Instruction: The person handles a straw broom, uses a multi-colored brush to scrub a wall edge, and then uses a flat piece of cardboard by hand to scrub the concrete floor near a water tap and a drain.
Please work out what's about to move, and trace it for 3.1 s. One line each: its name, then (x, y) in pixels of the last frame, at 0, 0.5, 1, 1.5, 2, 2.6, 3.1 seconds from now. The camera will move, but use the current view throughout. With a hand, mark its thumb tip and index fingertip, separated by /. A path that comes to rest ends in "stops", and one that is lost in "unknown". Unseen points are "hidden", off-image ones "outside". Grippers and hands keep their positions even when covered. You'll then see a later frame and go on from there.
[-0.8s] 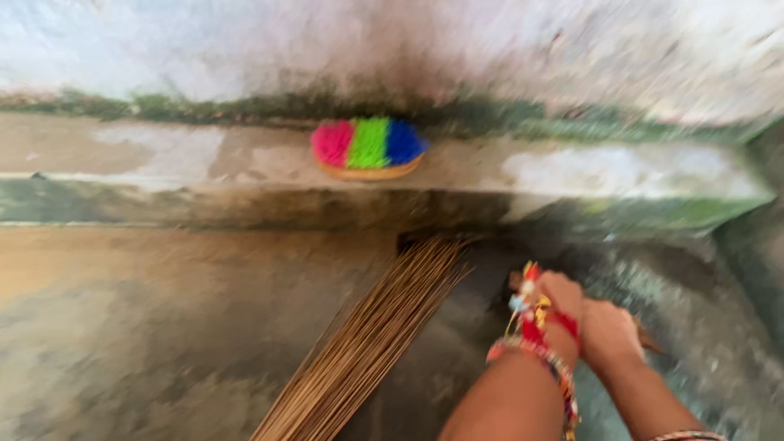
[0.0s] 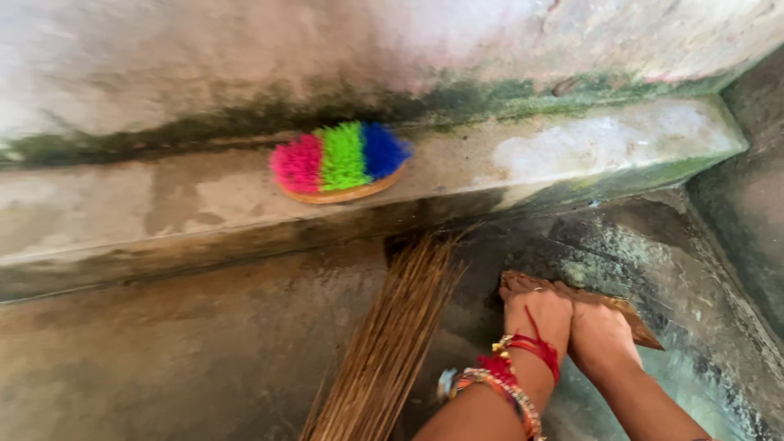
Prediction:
flat brown cardboard piece: (578, 303) (580, 305) (579, 297) (574, 287) (570, 270) (570, 275) (553, 285)
left hand: (551, 310)/(552, 314) (561, 314)/(559, 318) (558, 312)/(557, 320) (554, 294)/(549, 284) (545, 275)/(545, 279) (527, 276)/(521, 255) (478, 277)/(482, 246)
right hand: (565, 320)/(565, 310) (572, 322)/(569, 306) (575, 315)/(570, 305) (568, 305)/(561, 289) (559, 285)/(562, 285) (559, 283)/(536, 252) (542, 302)/(520, 253)

